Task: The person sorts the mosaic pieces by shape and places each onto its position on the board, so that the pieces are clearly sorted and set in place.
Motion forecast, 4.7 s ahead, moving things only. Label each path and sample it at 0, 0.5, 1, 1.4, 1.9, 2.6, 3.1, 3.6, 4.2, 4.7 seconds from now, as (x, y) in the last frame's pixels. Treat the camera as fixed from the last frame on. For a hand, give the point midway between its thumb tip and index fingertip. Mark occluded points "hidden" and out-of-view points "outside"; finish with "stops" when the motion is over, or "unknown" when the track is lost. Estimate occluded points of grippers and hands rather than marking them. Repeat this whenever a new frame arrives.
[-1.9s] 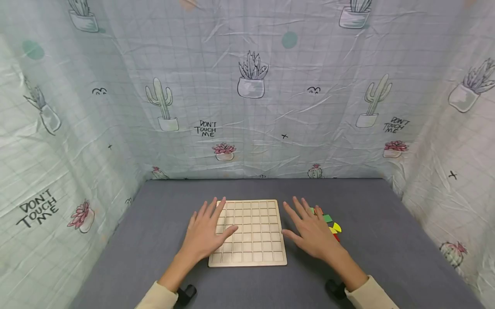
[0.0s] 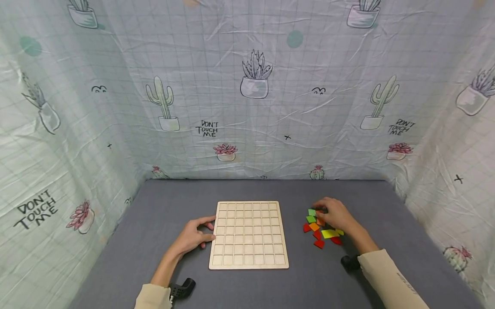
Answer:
light green square tile: (312, 212) (312, 212) (312, 212) (313, 212) (314, 210) (301, 207) (286, 206) (270, 207) (248, 212) (233, 216)
right hand: (313, 211) (312, 213) (311, 214) (312, 214) (312, 212) (299, 210) (284, 209) (268, 209) (246, 214) (230, 218)

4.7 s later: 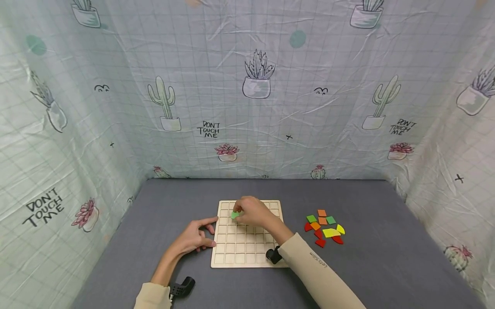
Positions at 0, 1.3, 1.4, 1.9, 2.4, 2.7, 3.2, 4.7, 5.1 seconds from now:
light green square tile: (235, 215) (223, 220) stops
right hand: (233, 217) (221, 221) (221, 221) (219, 222) (226, 217) (238, 213) (261, 210) (312, 219) (313, 221)

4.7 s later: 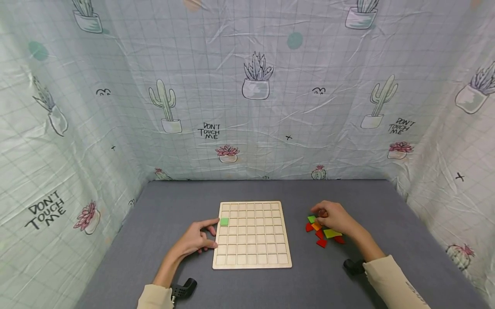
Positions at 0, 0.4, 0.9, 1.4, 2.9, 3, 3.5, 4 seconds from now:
lime green square tile: (312, 219) (312, 219) (311, 218) (310, 218) (310, 214) (309, 212) (295, 210) (283, 211)
right hand: (313, 218) (314, 220) (311, 220) (310, 219) (308, 216) (307, 216) (293, 212) (281, 213)

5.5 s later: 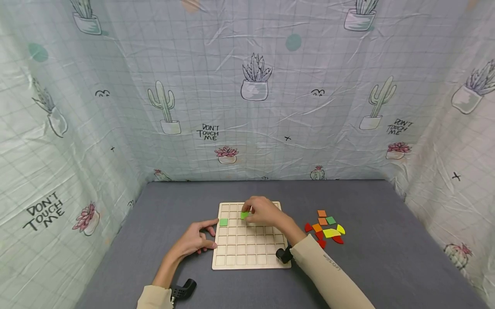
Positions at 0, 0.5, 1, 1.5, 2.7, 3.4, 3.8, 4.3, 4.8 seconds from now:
lime green square tile: (244, 215) (238, 219) (233, 221) stops
right hand: (241, 218) (234, 221) (230, 223) (231, 223) (230, 224) (230, 223) (229, 225) (237, 222) (251, 220)

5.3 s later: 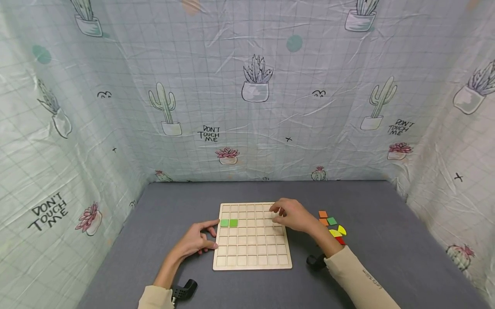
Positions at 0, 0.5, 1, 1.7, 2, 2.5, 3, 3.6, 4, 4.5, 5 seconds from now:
orange square tile: (323, 214) (323, 214) (323, 214) (323, 214) (322, 214) (322, 214) (322, 213) (319, 213) (313, 213) (304, 212) (293, 213)
right hand: (270, 217) (286, 215) (300, 213) (318, 212) (321, 215) (321, 215) (322, 216) (319, 216) (313, 215) (303, 215) (292, 215)

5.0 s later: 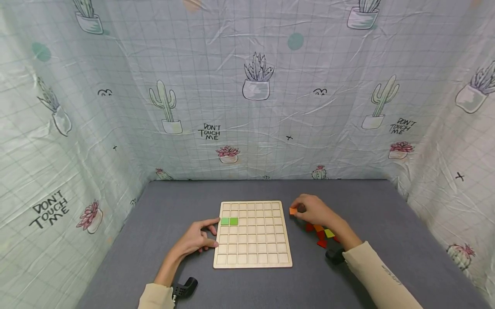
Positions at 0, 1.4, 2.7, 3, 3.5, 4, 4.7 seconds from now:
orange square tile: (293, 211) (268, 212) (248, 219) (247, 220) stops
right hand: (292, 213) (265, 214) (245, 221) (243, 221) (241, 222) (238, 222) (247, 219)

